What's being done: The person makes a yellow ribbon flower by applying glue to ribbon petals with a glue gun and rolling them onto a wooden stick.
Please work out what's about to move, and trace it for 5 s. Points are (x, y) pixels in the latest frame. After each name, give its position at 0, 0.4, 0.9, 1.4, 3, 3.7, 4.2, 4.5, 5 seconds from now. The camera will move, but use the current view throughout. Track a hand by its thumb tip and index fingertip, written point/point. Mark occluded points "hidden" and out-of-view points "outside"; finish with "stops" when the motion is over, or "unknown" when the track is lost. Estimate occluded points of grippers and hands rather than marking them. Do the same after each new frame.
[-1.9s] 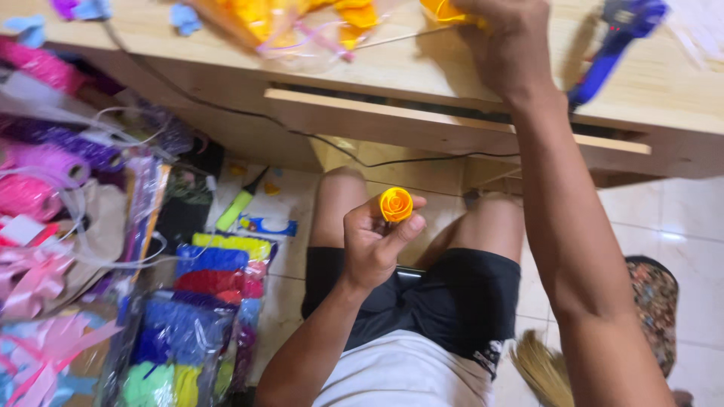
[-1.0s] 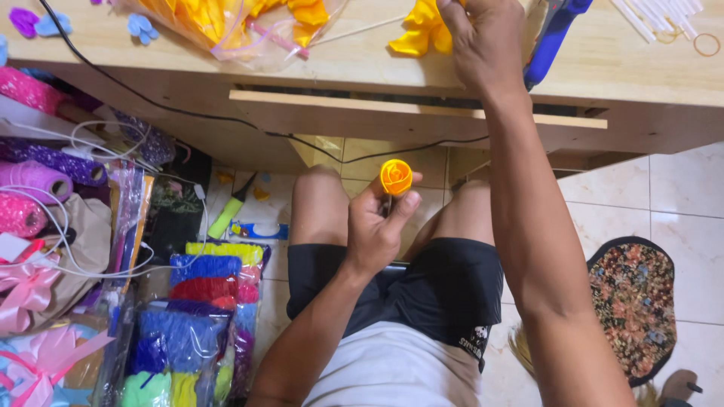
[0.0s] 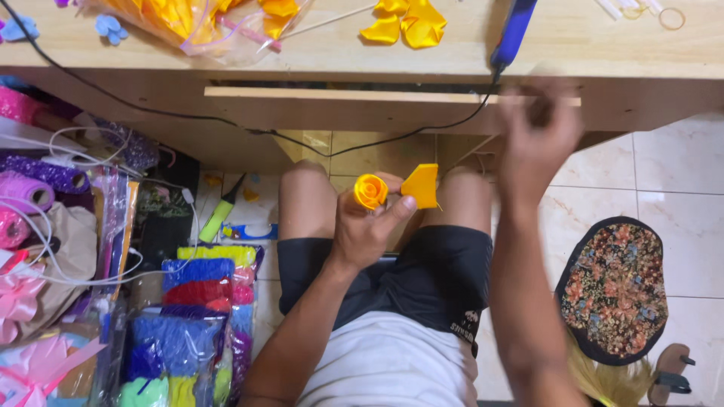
yellow ribbon rose on a wooden stick: (370, 191) (344, 183) (343, 184) (335, 186) (380, 225) (478, 176) (475, 212) (473, 227) (465, 231)
blue glue gun: (515, 25) (591, 15) (486, 202) (475, 201) (509, 36) stops
yellow ribbon petal: (421, 185) (407, 176) (403, 168) (397, 167) (435, 224) (437, 279) (406, 219) (405, 218) (425, 230)
left hand: (411, 200)/(409, 191) (396, 190)/(391, 183) (395, 184)/(389, 179) (388, 183)/(383, 177) (420, 236)/(414, 232) (425, 282)/(419, 275) (402, 231)/(396, 229) (395, 227)/(391, 228) (416, 243)/(410, 245)
right hand: (501, 92)/(522, 80) (549, 37)/(555, 26) (466, 219)/(464, 220) (459, 218)/(459, 224) (510, 52)/(552, 19) (447, 210)/(431, 187) unknown

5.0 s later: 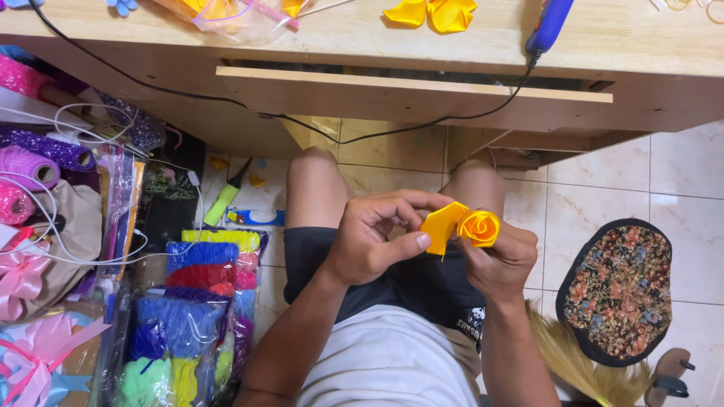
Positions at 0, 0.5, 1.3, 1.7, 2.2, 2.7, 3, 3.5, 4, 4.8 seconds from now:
yellow ribbon rose on a wooden stick: (480, 228) (464, 217) (453, 204) (449, 208) (437, 201) (433, 192) (423, 197) (423, 206) (430, 209) (439, 228)
yellow ribbon petal: (442, 226) (440, 225) (439, 210) hidden hidden hidden hidden hidden hidden hidden
left hand: (433, 239)/(425, 241) (440, 236)/(434, 235) (443, 229)/(435, 224) (447, 228)/(435, 224) (437, 214)/(410, 221) (426, 221)/(404, 175) (424, 219)/(402, 180) (420, 225)/(406, 190) (434, 233)/(415, 202) (442, 246)/(418, 215)
right hand: (453, 230)/(461, 237) (449, 227)/(452, 232) (437, 218)/(434, 216) (437, 222)/(434, 219) (427, 220)/(421, 225) (427, 222)/(420, 220) (418, 228)/(412, 226) (434, 218)/(441, 203) (441, 214)/(448, 194) (396, 234)/(410, 245)

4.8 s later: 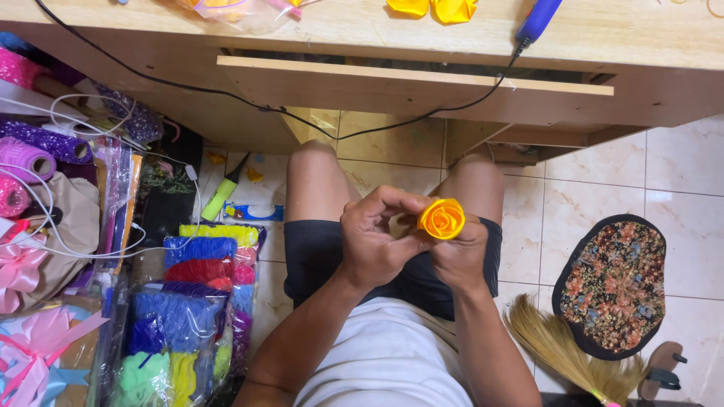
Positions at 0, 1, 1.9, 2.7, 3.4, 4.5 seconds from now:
yellow ribbon rose on a wooden stick: (442, 219) (394, 219) (372, 189) (338, 171) (341, 172) (393, 224)
blue glue gun: (539, 18) (539, 18) (539, 18) (494, 198) (461, 212) outside
yellow ribbon petal: (455, 10) (503, 11) (422, 184) (396, 164) (395, 160) (441, 203)
left hand: (446, 237)/(422, 206) (406, 243)/(407, 192) (410, 192)/(405, 185) (391, 174)/(375, 166) (392, 171)/(376, 165) (431, 216)/(418, 212)
right hand: (398, 226)/(413, 237) (499, 18)/(501, 11) (525, 1)/outside (478, 212)/(472, 211) (457, 233)/(456, 234) outside

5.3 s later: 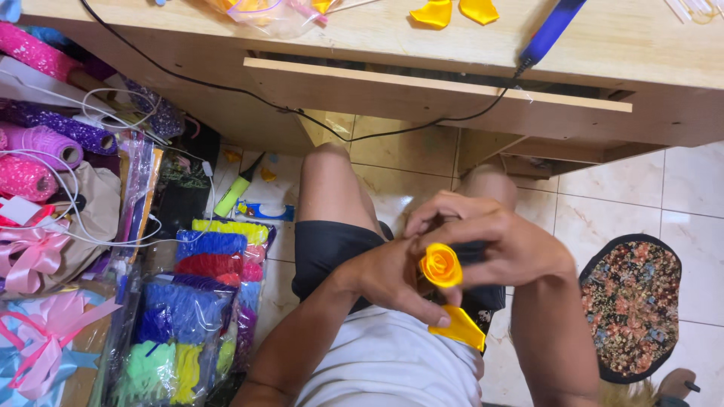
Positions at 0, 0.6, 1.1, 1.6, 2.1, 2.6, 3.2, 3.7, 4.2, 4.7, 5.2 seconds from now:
yellow ribbon rose on a wooden stick: (440, 266) (564, 172) (485, 220) (472, 220) (458, 214) (454, 209) (456, 205) (460, 195) (443, 202) (427, 202) (404, 188)
yellow ribbon petal: (459, 328) (456, 264) (425, 209) (432, 214) (434, 219) (437, 212) hidden hidden hidden hidden hidden
left hand: (447, 317)/(461, 282) (445, 269)/(440, 250) (426, 222)/(418, 218) (429, 224)/(426, 224) (441, 231)/(433, 229) (446, 234)/(438, 221) (450, 222)/(422, 202) (446, 224)/(431, 193) (437, 222)/(416, 202) (420, 214)/(400, 193) (401, 209)/(394, 181)
right hand: (448, 294)/(419, 250) (518, 201)/(508, 199) (472, 219)/(479, 222) (455, 218)/(459, 218) (446, 224)/(450, 222) (444, 223)/(446, 224) (438, 228)/(436, 230) (439, 224)/(445, 230) (429, 230)/(433, 229) (449, 206)/(441, 208) (644, 13)/(648, 4)

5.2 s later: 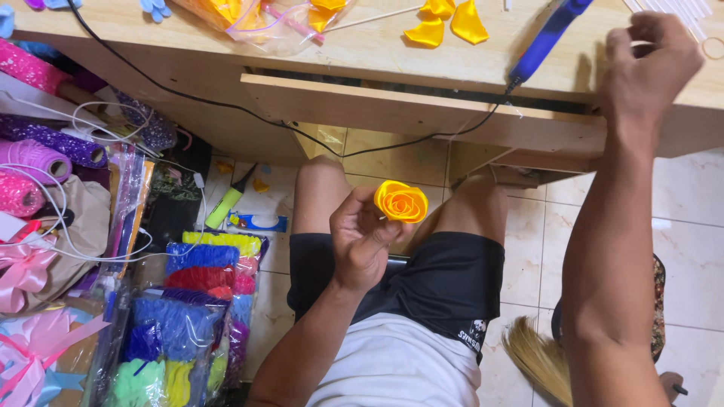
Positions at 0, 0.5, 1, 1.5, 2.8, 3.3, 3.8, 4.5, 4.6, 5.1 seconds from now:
yellow ribbon rose on a wooden stick: (400, 202) (386, 196) (392, 208) (380, 184) (340, 172) (342, 168) (338, 168) (338, 177) (345, 179) (399, 210)
blue glue gun: (549, 34) (549, 34) (549, 34) (549, 34) (583, 99) (493, 215) (477, 224) (539, 175) (591, 114) (561, 35)
yellow ribbon petal: (468, 24) (468, 24) (474, 9) (459, 27) (403, 187) (408, 186) (407, 183) (411, 198) (417, 204) (451, 231)
left hand: (398, 223)/(390, 195) (383, 216)/(370, 186) (385, 234)/(384, 209) (399, 214)/(399, 195) (394, 192)/(385, 185) (399, 190)/(390, 182) (398, 189)/(390, 182) (398, 203)/(394, 194) (403, 212)/(399, 202) (437, 242)/(432, 232)
right hand: (621, 34)/(624, 26) (569, 65)/(563, 59) (496, 11)/(496, 13) (476, 32)/(468, 20) (542, 114)/(531, 125) (469, 228)/(463, 236) (461, 239)/(456, 248) (514, 184)/(519, 191) (561, 124)/(570, 121) (529, 43)/(571, 25)

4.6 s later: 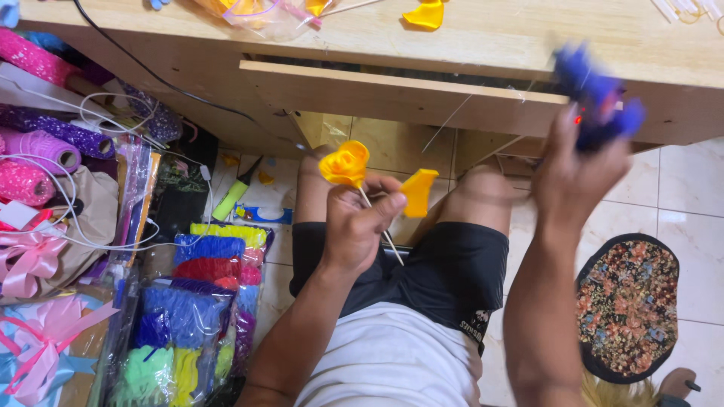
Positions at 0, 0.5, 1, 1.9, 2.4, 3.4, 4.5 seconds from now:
yellow ribbon rose on a wooden stick: (344, 165) (398, 197) (431, 239) (490, 224) (466, 222) (458, 217) (454, 218)
blue glue gun: (596, 96) (567, 15) (534, 36) stops
yellow ribbon petal: (417, 191) (451, 218) (456, 307) (421, 212) (428, 217) (441, 214) hidden
left hand: (402, 199)/(398, 189) (437, 230)/(432, 219) (443, 308)/(446, 284) (418, 210)/(412, 212) (428, 215)/(420, 214) (451, 240)/(432, 208) (457, 244)/(426, 207)
right hand: (566, 109)/(576, 106) (535, 26)/(578, 5) (429, 265)/(418, 249) (458, 228)/(468, 221) (449, 225)/(452, 230) (444, 233)/(447, 223) (442, 231)/(444, 227)

